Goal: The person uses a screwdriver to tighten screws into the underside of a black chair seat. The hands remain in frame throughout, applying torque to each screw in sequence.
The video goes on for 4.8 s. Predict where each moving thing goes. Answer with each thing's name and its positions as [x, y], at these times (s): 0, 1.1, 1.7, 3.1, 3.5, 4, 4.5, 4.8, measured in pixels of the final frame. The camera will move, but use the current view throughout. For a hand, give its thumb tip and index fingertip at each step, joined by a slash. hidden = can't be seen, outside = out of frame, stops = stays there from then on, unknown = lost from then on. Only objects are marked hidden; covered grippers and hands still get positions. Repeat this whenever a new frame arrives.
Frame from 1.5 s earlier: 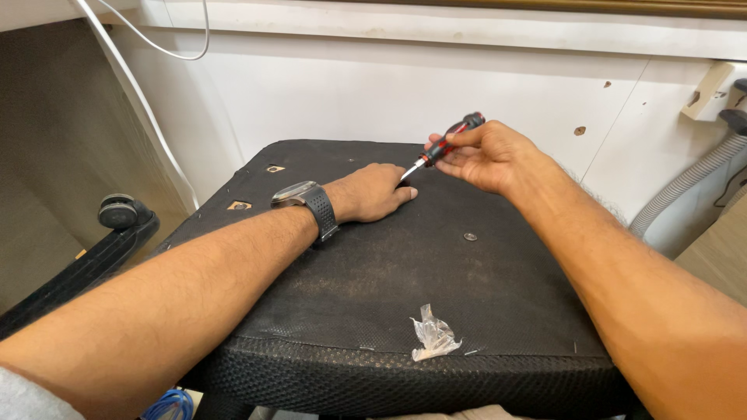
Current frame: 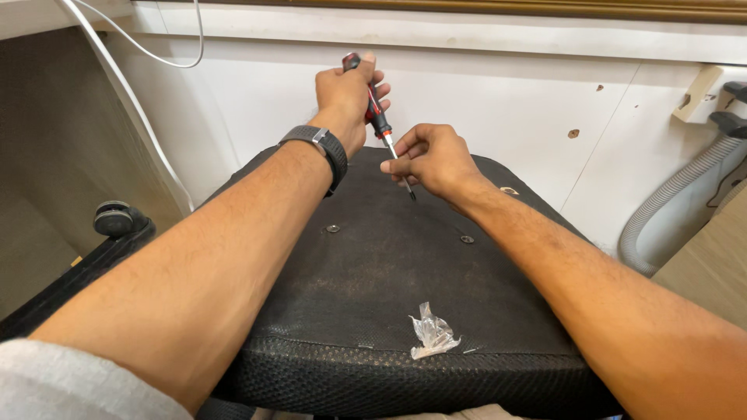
left hand: [371, 56]/[370, 70] [384, 95]/[361, 107] [377, 106]/[366, 113] [377, 109]/[371, 106] [386, 104]/[374, 115] [390, 109]/[374, 118] [390, 110]/[374, 115] [388, 111]/[386, 100]
right hand: [385, 169]/[395, 157] [396, 185]/[406, 184] [402, 169]/[393, 185] [379, 194]/[405, 176] stops

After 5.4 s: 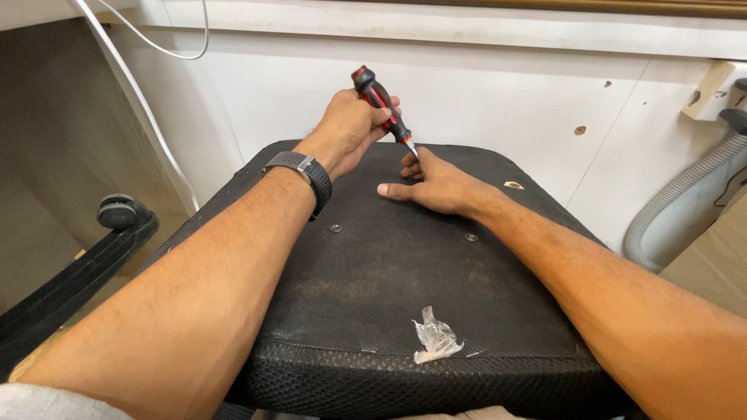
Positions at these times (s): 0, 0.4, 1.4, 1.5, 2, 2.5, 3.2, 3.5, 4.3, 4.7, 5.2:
left hand: [393, 105]/[391, 100] [393, 104]/[391, 95] [397, 99]/[381, 103] [396, 106]/[389, 95] [397, 107]/[393, 98] [396, 101]/[389, 102] [395, 109]/[386, 98] [405, 99]/[393, 94] [400, 102]/[388, 115] [402, 112]/[390, 111] [396, 107]/[380, 106]

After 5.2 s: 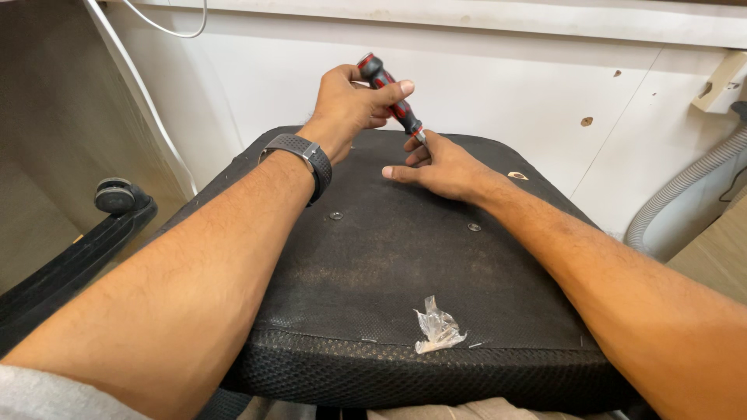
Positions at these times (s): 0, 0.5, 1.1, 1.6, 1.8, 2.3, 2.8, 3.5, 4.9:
red and black screwdriver: [398, 106] [396, 110] [395, 118] [394, 117] [398, 116] [391, 117] [392, 121] [398, 113] [399, 124]
left hand: [398, 92]/[381, 91] [398, 91]/[379, 91] [397, 93]/[385, 105] [393, 90]/[378, 99] [400, 88]/[390, 86] [399, 90]/[387, 106] [393, 93]/[380, 101] [401, 94]/[386, 82] [383, 121]/[384, 119]
right hand: [387, 175]/[413, 150] [385, 174]/[411, 150] [389, 178]/[414, 149] [390, 178]/[415, 152] [389, 177]/[413, 151] [386, 177]/[410, 151] [387, 177]/[411, 152] [387, 179]/[411, 149] [417, 153]/[423, 151]

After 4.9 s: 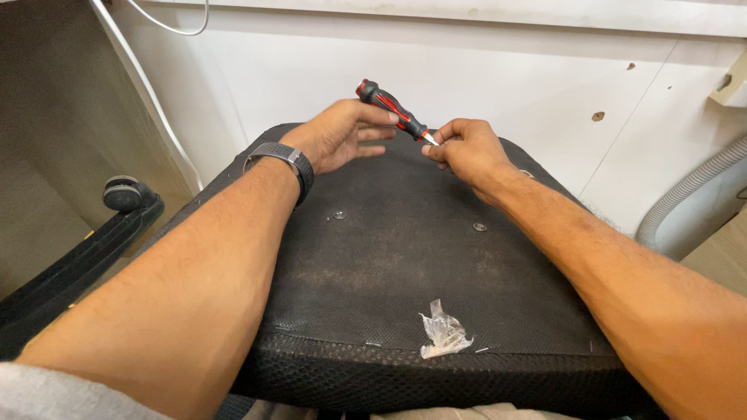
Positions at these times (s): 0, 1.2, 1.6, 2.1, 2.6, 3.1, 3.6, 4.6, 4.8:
red and black screwdriver: [406, 120] [392, 112] [393, 111] [400, 104] [393, 107] [400, 105] [411, 100] [405, 108] [405, 105]
left hand: [390, 117]/[390, 115] [389, 76]/[385, 74] [396, 77]/[392, 82] [412, 83]/[397, 81] [407, 84]/[392, 94] [412, 92]/[390, 88] [411, 92]/[397, 81] [389, 81]/[392, 79] [403, 87]/[394, 89]
right hand: [425, 149]/[431, 147] [397, 167]/[408, 149] [410, 150]/[403, 151] [389, 173]/[415, 145] [388, 177]/[414, 144] [389, 176]/[416, 145] [392, 172]/[418, 142] [393, 176]/[418, 144] [392, 170]/[413, 146]

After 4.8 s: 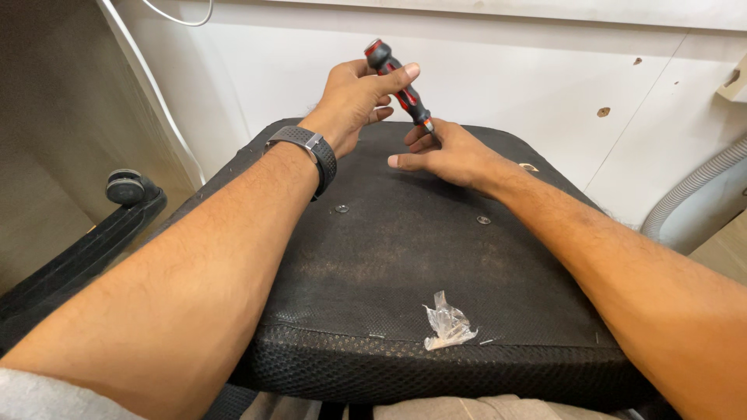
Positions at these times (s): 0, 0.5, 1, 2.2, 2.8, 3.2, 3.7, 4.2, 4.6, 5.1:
red and black screwdriver: [407, 98] [418, 95] [411, 96] [389, 104] [394, 103] [387, 104] stops
left hand: [405, 80]/[396, 82] [405, 73]/[400, 76] [402, 83]/[391, 78] [389, 70]/[391, 66] [394, 69]/[399, 68] [387, 65]/[388, 62] [393, 68]/[389, 60] [389, 68]/[383, 60] stops
right hand: [394, 164]/[415, 140] [398, 160]/[418, 141] [396, 169]/[420, 138] [413, 143]/[418, 140] [420, 147]/[427, 139] [418, 158]/[425, 139] [419, 149]/[419, 144] [421, 157]/[424, 149] stops

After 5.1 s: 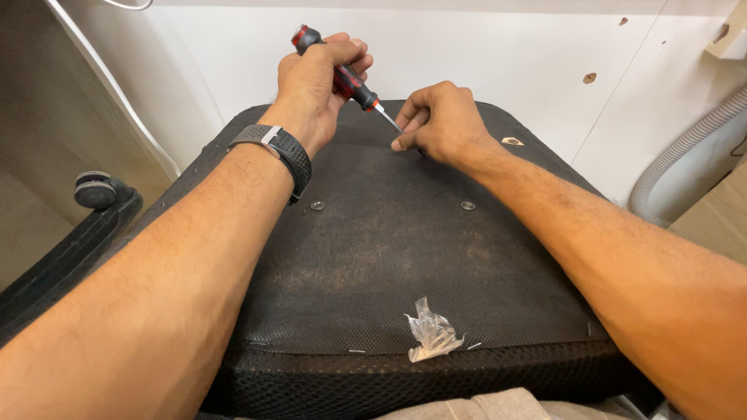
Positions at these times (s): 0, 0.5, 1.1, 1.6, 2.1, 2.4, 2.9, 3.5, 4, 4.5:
red and black screwdriver: [357, 90] [360, 91] [356, 86] [355, 91] [361, 84] [357, 86] [368, 74] [370, 78] stops
left hand: [352, 46]/[347, 37] [354, 48]/[346, 37] [351, 46]/[344, 35] [350, 47]/[343, 38] [348, 47]/[340, 36] [355, 25]/[340, 52] [349, 41]/[353, 39] [347, 51]/[354, 52] [365, 47]/[363, 44] [364, 47]/[361, 41]
right hand: [399, 145]/[403, 128] [399, 143]/[402, 127] [399, 134]/[400, 126] [396, 144]/[399, 129] [384, 150]/[391, 133] [362, 169]/[383, 116] [364, 160]/[389, 117] [366, 158]/[390, 113] [369, 166]/[393, 118] [369, 163]/[394, 116]

